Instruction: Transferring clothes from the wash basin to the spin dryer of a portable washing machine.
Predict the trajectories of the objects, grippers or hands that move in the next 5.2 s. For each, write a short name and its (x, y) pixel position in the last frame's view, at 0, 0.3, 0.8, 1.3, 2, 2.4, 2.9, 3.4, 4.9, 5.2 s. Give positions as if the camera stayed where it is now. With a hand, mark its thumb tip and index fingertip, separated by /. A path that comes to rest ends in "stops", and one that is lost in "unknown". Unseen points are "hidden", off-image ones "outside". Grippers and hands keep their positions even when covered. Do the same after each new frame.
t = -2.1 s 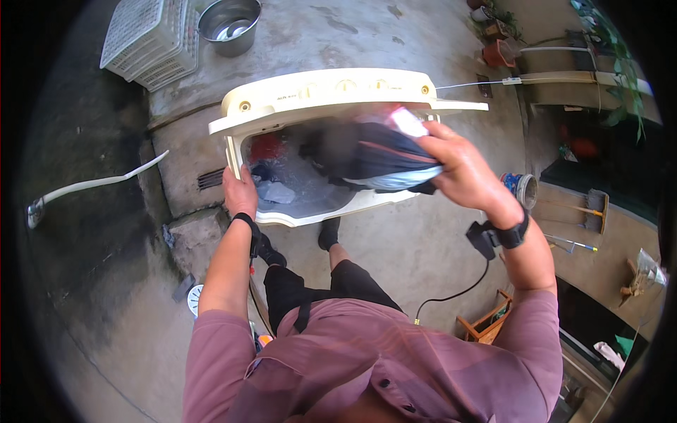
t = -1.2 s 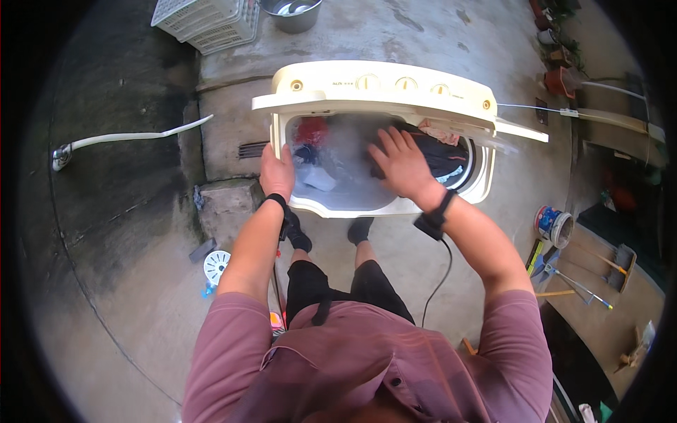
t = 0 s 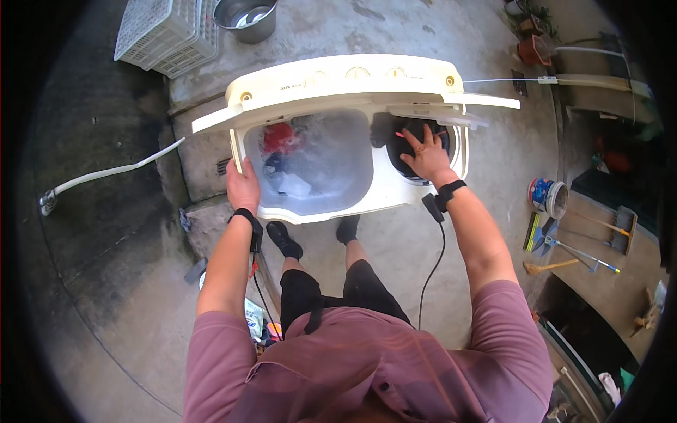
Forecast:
red, navy and white clothes bundle: (279, 152) (279, 152) (279, 152) (289, 164) (303, 179) (307, 179) (313, 180) (306, 167) (306, 170) (305, 175)
left hand: (246, 155)/(235, 156) (244, 162)/(236, 161) (246, 163)/(237, 162) (264, 163)/(244, 160) (265, 166)/(245, 163) (265, 167)/(245, 164) (261, 162)/(245, 161) (259, 163)/(243, 162) (255, 164)/(240, 163) (262, 161)/(245, 161)
right hand: (405, 156)/(406, 127) (400, 154)/(399, 139) (399, 146)/(400, 139) (293, 136)/(292, 117) (306, 173)/(295, 161) (304, 146)/(302, 139) (340, 191)/(336, 182) (318, 167)/(318, 158) (332, 175)/(324, 165) (333, 186)/(326, 173)

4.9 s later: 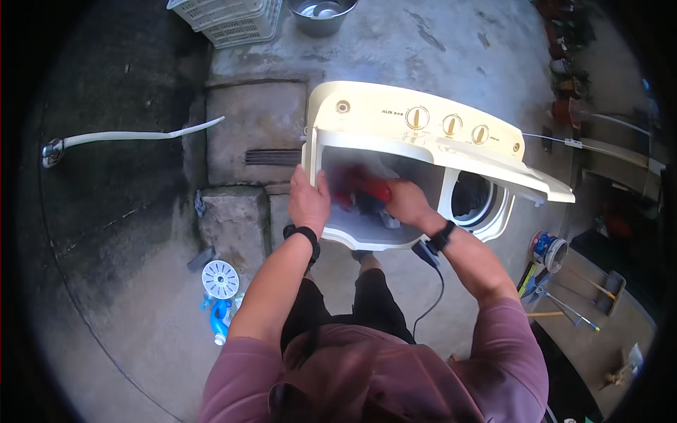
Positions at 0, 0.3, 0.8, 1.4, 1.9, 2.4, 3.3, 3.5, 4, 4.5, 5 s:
red, navy and white clothes bundle: (365, 188) (369, 195) (363, 190) (358, 186) (472, 246) (479, 209) (475, 193) (474, 194) (457, 204) (449, 208) (469, 202)
left hand: (321, 169)/(302, 162) (328, 168)/(306, 161) (326, 176)/(304, 167) (323, 169)/(304, 162) (320, 159)/(304, 156) (310, 159)/(297, 155) (315, 160)/(301, 155) (314, 161)/(297, 158) (310, 161)/(295, 156) (312, 163)/(298, 159) (318, 160)/(302, 155)
right hand: (390, 200)/(383, 188) (395, 214)/(391, 200) (370, 164)/(371, 155) (373, 195)/(370, 186) (462, 234)/(463, 220) (512, 219)/(514, 208) (417, 186)/(409, 163) (413, 190)/(415, 185) (476, 204)/(477, 186) (458, 195)/(455, 172) (414, 198)/(415, 198)

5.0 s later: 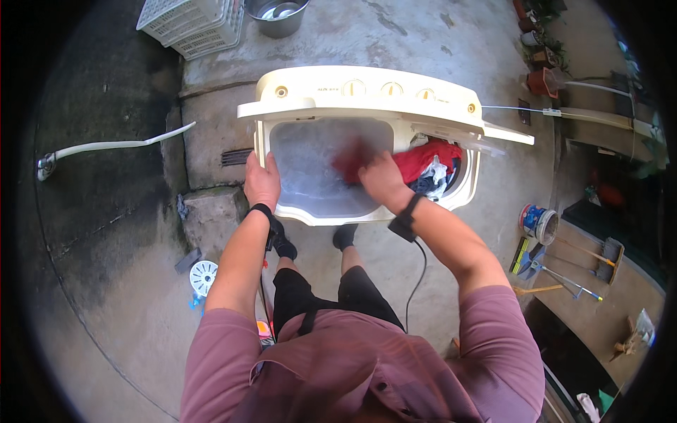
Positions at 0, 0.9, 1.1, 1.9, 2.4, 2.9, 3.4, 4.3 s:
red, navy and white clothes bundle: (413, 164) (414, 153) (431, 156) (431, 161) (436, 173) stops
right hand: (369, 175)/(371, 175) (419, 178)/(425, 145) (402, 167)/(406, 129) (440, 165)/(448, 144) (323, 147)/(330, 135) (311, 167)/(316, 154) (314, 171)/(319, 166) (332, 136)/(333, 135)

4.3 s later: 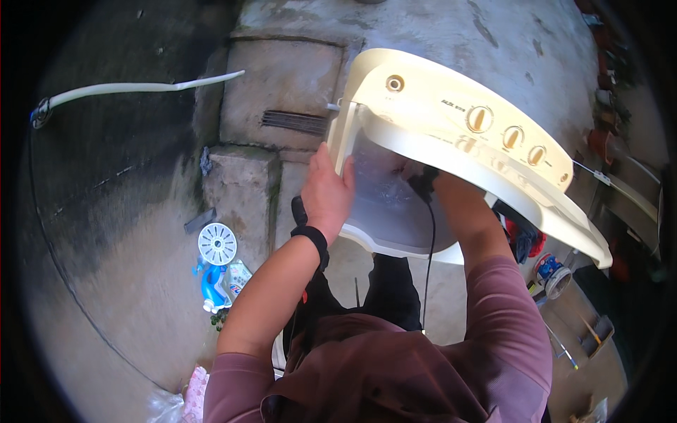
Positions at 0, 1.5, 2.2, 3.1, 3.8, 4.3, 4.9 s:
pink garment: hidden (454, 220) (550, 306) (508, 218) (520, 227) stops
translucent round spin dryer lid: (541, 206) (541, 206) (541, 206) (541, 206) (529, 228) (527, 235) (527, 235)
left hand: (349, 159)/(325, 144) (338, 139)/(319, 134) (336, 134)/(321, 130) (320, 140)/(307, 133) (323, 140)/(306, 135) (334, 139)/(315, 132) (337, 150)/(314, 140)
right hand: (402, 135)/(402, 133) (428, 205)/(425, 195) (527, 283)/(532, 263) (478, 227)/(506, 192) (493, 198)/(502, 184) (527, 269)/(532, 262) (522, 131)/(524, 122)

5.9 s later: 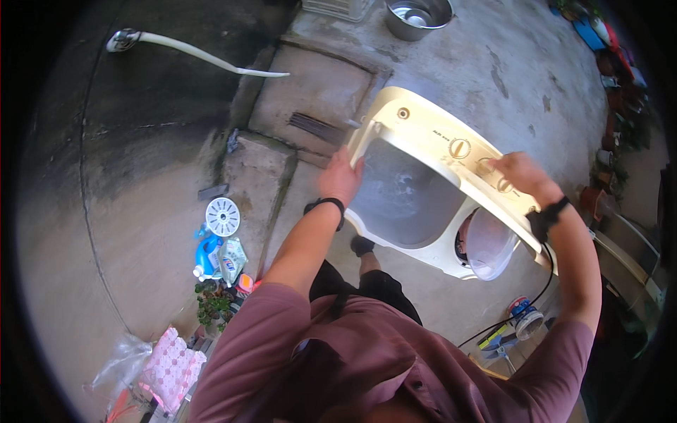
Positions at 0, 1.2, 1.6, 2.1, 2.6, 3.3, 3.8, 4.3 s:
right hand: (493, 158)/(504, 170) (404, 225)/(412, 228) stops

